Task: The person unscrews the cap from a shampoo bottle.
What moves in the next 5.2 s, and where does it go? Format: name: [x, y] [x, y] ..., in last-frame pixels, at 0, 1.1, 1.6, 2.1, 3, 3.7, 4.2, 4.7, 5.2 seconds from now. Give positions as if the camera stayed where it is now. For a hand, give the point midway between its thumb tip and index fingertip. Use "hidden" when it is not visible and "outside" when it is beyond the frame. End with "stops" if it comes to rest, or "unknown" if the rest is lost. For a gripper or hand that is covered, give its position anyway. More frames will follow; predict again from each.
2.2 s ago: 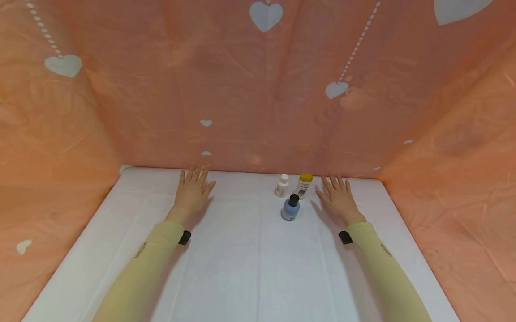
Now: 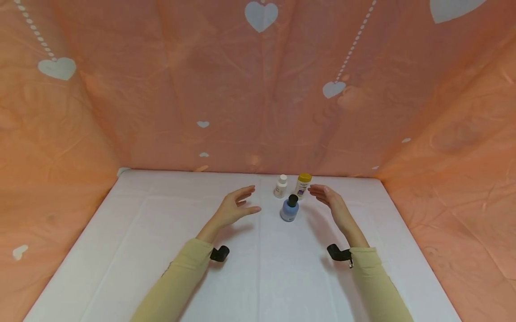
blue shampoo bottle: [289, 211] [289, 211] [290, 211] [290, 211] [286, 210] [277, 214] [270, 219] [266, 220] [265, 221]
black bottle cap: [293, 199] [293, 199] [293, 199] [293, 200] [290, 201] [283, 204] [277, 209] [274, 208] [272, 210]
left hand: [254, 198] [280, 206] [286, 208] [287, 208] [285, 209] [277, 213] [271, 218] [268, 218] [266, 221]
right hand: [314, 187] [300, 192] [301, 193] [294, 199] [286, 201] [278, 205] [273, 208] [269, 209] [267, 212]

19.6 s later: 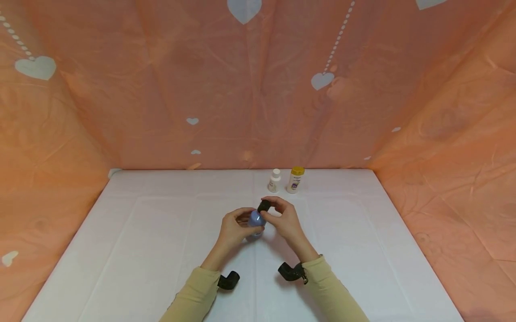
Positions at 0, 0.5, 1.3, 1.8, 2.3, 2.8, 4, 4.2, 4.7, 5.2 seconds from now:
blue shampoo bottle: [256, 221] [255, 221] [232, 218] [220, 208] [220, 196] [218, 192] [215, 188] stops
black bottle cap: [264, 206] [268, 204] [258, 204] [253, 204] [245, 200] [241, 195] [238, 191] stops
left hand: [256, 220] [254, 220] [231, 218] [218, 208] [218, 196] [217, 191] [214, 187] [214, 186] [210, 190] [206, 194]
right hand: [258, 206] [262, 204] [253, 206] [247, 205] [240, 202] [236, 197] [234, 191] [234, 191] [240, 191] [252, 195]

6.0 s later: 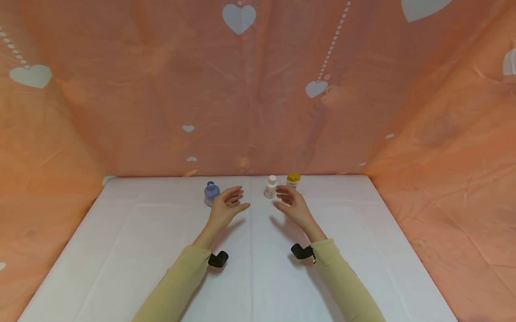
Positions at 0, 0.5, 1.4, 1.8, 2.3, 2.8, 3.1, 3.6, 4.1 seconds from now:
small white bottle: [271, 187] [271, 187] [271, 187] [271, 187] [272, 186] [272, 189] [271, 193] [266, 198] [260, 204]
left hand: [242, 195] [255, 193] [265, 188] [267, 186] [268, 186] [268, 189] [268, 192] [263, 198] [257, 206]
right hand: [273, 196] [273, 193] [271, 188] [272, 186] [272, 183] [269, 184] [268, 187] [264, 193] [257, 199]

